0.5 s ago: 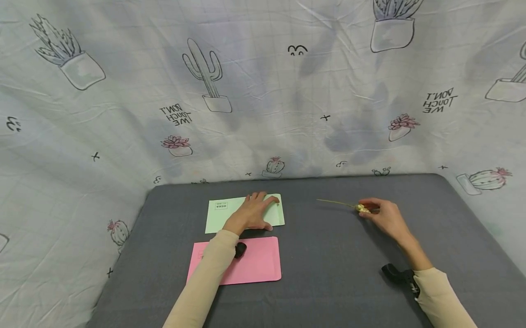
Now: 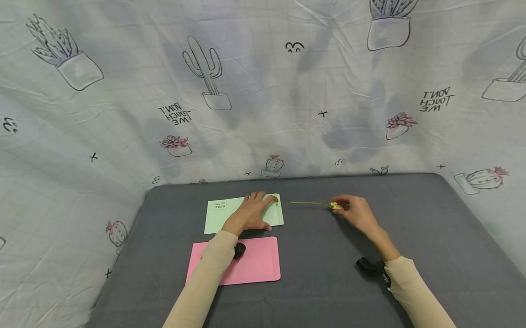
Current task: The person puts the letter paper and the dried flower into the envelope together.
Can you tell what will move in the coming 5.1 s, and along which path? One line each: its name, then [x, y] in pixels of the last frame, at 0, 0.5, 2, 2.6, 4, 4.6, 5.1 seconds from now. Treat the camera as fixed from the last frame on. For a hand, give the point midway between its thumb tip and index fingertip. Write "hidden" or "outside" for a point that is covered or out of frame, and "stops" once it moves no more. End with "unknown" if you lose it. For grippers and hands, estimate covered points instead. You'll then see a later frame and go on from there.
yellow dried flower with stem: [330, 205] [318, 209] [282, 193] [284, 208] [282, 205] [275, 206] [276, 203]
right hand: [332, 206] [322, 209] [301, 199] [298, 201] [296, 208] [292, 207] [292, 202]

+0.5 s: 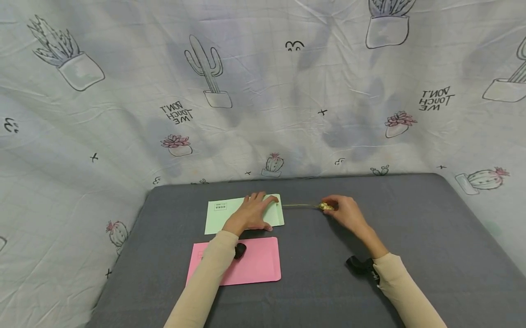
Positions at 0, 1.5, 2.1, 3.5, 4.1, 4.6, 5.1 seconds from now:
yellow dried flower with stem: [320, 206] [285, 191] [286, 205] [285, 202] [278, 204] [279, 201] [278, 199]
right hand: [322, 207] [302, 197] [299, 200] [297, 206] [293, 206] [292, 200] [290, 197]

